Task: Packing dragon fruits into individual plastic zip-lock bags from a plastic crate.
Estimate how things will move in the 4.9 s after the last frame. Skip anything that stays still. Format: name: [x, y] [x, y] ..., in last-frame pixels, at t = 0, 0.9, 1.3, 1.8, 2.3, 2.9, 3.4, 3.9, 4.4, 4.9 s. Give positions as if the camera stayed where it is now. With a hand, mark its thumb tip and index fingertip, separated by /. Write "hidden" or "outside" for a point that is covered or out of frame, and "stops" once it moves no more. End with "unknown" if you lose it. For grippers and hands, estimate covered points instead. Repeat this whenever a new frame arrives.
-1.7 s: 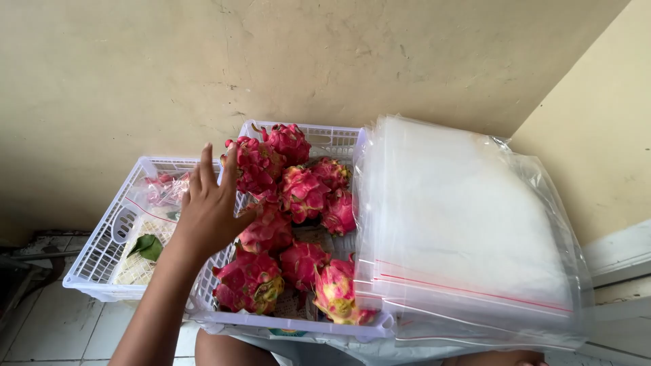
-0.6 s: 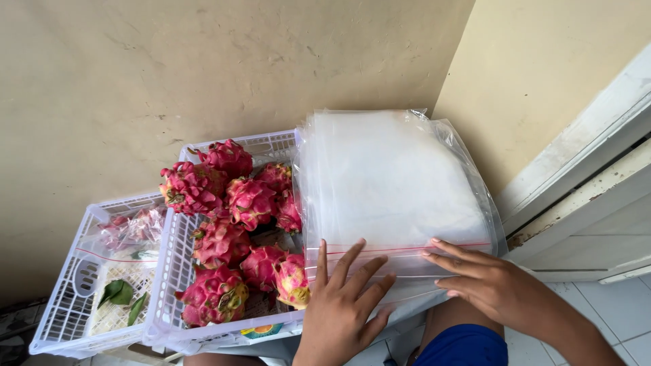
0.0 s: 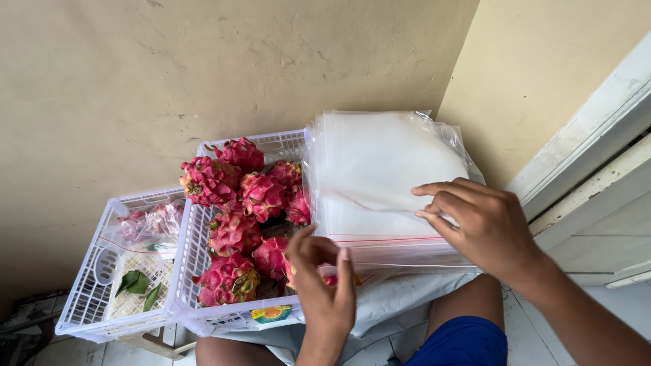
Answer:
clear zip-lock bag: [392, 173] [309, 226] [298, 214] [285, 172] [318, 209] [318, 200] [310, 202] [314, 200] [302, 201] [295, 215]
left hand: [344, 249]/[316, 227] [298, 303]/[312, 255] [268, 260]/[264, 258] [261, 298]/[270, 258] [261, 269]/[280, 251] [265, 242]/[280, 221] [252, 246]/[273, 236] [272, 242]/[291, 239] [272, 238]/[260, 248] [244, 266]/[268, 224]
right hand: [421, 208]/[443, 219] [383, 221]/[375, 207] [403, 208]/[363, 199] [408, 232]/[360, 217] [411, 214]/[356, 191] [374, 229]/[349, 225] [341, 200]/[358, 200] [356, 196]/[355, 200] [358, 193]/[351, 204] [349, 197]/[321, 168]

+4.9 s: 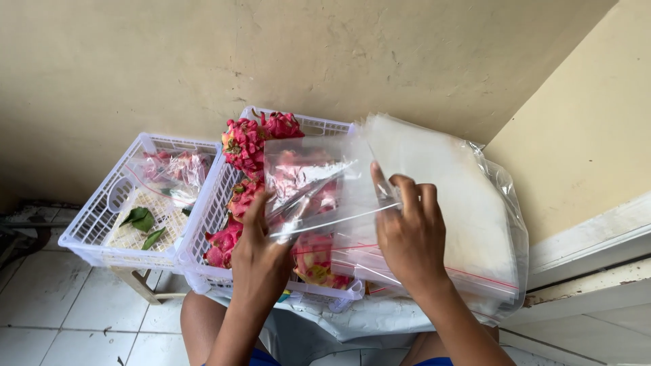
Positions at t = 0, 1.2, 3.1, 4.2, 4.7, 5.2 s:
clear zip-lock bag: [323, 203] [312, 210] [321, 218] [308, 201] [292, 222] [261, 203]
left hand: [266, 238]/[304, 204] [271, 236]/[267, 263] [268, 237]/[267, 257] [265, 263]/[279, 267] [236, 255]/[253, 274] [216, 241]/[224, 258]
right hand: [391, 203]/[376, 166] [391, 209]/[356, 175] [369, 308]/[360, 317] [389, 192]/[364, 145] [398, 214]/[375, 216] [330, 217]/[314, 196]

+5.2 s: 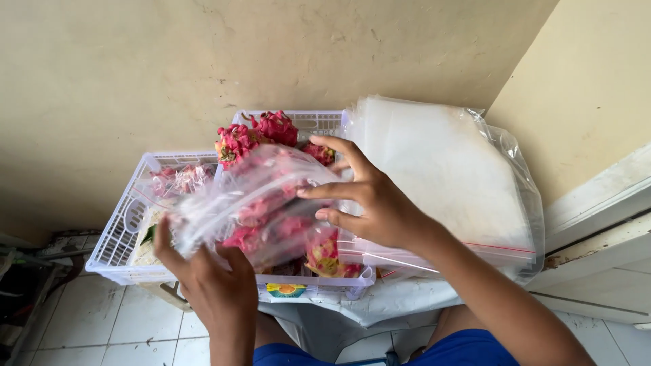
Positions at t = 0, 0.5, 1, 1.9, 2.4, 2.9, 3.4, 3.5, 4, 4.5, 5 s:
clear zip-lock bag: [254, 208] [216, 190] [221, 192] [239, 192] [281, 197] [294, 197] [287, 212] [292, 210] [301, 216] [286, 222] [298, 204]
pink dragon fruit: [290, 171] [290, 171] [281, 174] [295, 117] [331, 283] [309, 265] [299, 227] [296, 224] [292, 199] [290, 213] [304, 209]
left hand: [216, 253]/[226, 268] [208, 230]/[211, 254] [200, 236]/[201, 253] [216, 239]/[207, 246] [252, 242]/[248, 219] [273, 280]/[266, 221] [275, 289]/[285, 233] [287, 289]/[299, 229] [301, 285]/[284, 236] [266, 266]/[244, 218] [272, 228]/[266, 189]
right hand: [320, 213]/[300, 196] [307, 179]/[284, 137] [280, 182]/[287, 171] [298, 144]/[311, 83] [350, 304]/[371, 248] [335, 262]/[309, 233] [339, 236]/[302, 200] [303, 242]/[303, 185] [276, 217]/[279, 172] [303, 223]/[284, 203] [333, 196]/[333, 189]

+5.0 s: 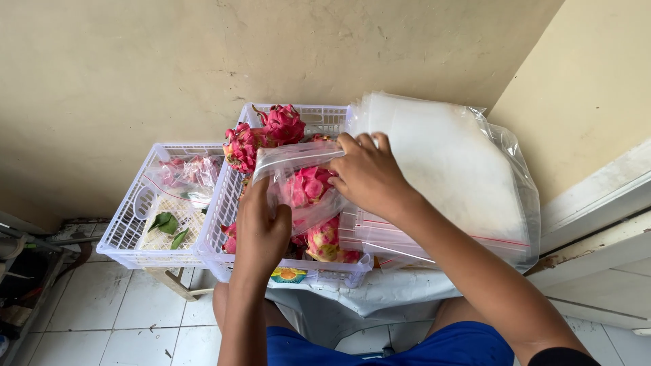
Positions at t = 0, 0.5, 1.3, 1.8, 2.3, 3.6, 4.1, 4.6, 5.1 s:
clear zip-lock bag: [303, 188] [295, 179] [270, 205] [278, 207] [296, 200] [278, 189] [281, 189] [278, 190] [287, 192]
pink dragon fruit: [308, 187] [303, 185] [285, 197] [290, 199] [297, 193] [296, 182] [303, 179] [301, 179] [306, 182]
left hand: [278, 209]/[273, 172] [235, 197]/[261, 183] [221, 214]/[223, 198] [210, 251]/[220, 178] [234, 231]/[240, 250] [235, 199]/[245, 193] [238, 204]/[253, 193] [230, 207]/[238, 193] [230, 207]/[239, 190]
right hand: [337, 183]/[337, 176] [355, 159]/[347, 158] [315, 187]/[320, 185] [350, 206]/[312, 172] [267, 218]/[240, 208] [326, 183]/[312, 181] [327, 188]/[325, 188] [321, 185]/[321, 185] [356, 150]/[382, 139]

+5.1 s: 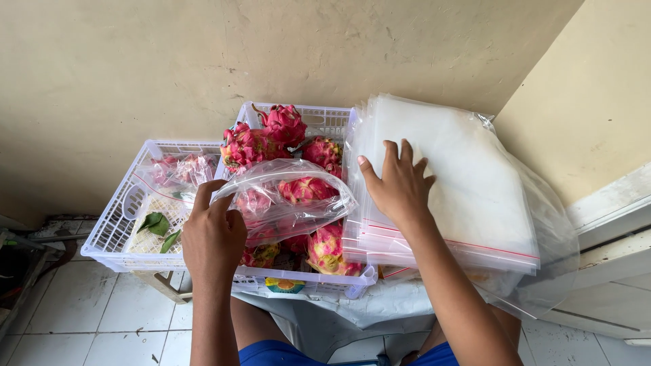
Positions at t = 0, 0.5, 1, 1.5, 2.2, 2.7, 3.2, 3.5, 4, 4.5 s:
clear zip-lock bag: [287, 201] [286, 201] [286, 202] [282, 204] [257, 201] [260, 211] [258, 201] [256, 212] [253, 204] [259, 197]
pink dragon fruit: [307, 191] [307, 191] [306, 191] [305, 193] [275, 199] [282, 204] [267, 199] [271, 207] [268, 202] [272, 197]
left hand: [225, 216]/[235, 198] [224, 216]/[235, 197] [225, 216]/[234, 198] [223, 220]/[235, 203] [208, 204]/[212, 184] [195, 230]/[226, 243] [213, 224]/[214, 183] [202, 244]/[212, 207] [207, 221]/[208, 181] [212, 207]/[222, 217]
right hand: [361, 159]/[388, 147] [345, 169]/[351, 148] [355, 190]/[370, 152] [338, 177]/[333, 177] [307, 182]/[288, 172] [318, 191]/[305, 202] [316, 180]/[295, 170] [320, 189]/[297, 185] [321, 190]/[290, 180] [301, 191]/[299, 176]

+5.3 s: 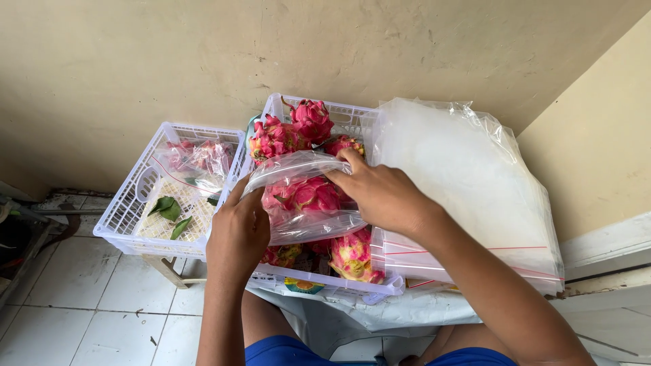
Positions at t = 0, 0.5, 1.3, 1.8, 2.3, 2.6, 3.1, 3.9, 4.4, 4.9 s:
clear zip-lock bag: [303, 196] [308, 201] [304, 207] [308, 214] [291, 229] [271, 211] [288, 212] [269, 201] [285, 166] [305, 198]
pink dragon fruit: [316, 195] [313, 198] [313, 202] [317, 203] hidden hidden hidden [305, 202] [325, 205] [336, 205]
large pink dragon fruit: [276, 141] [276, 141] [288, 135] [307, 142] [289, 195] [287, 213] [281, 207] [253, 216] [254, 211] [276, 208]
left hand: [254, 208]/[268, 195] [247, 217]/[265, 193] [249, 212]/[264, 191] [248, 215]/[262, 185] [258, 219]/[265, 215] [236, 218]/[247, 174] [247, 206]/[275, 161] [185, 205]/[209, 151] [199, 140]/[222, 94] [196, 193]/[234, 184]
right hand: [369, 192]/[334, 176] [298, 140]/[285, 108] [290, 164]/[286, 121] [305, 190]/[332, 119] [291, 227]/[288, 194] [291, 223]/[278, 217] [307, 196]/[268, 186] [329, 256]/[340, 188] [363, 124]/[363, 139] [385, 200]/[408, 202]

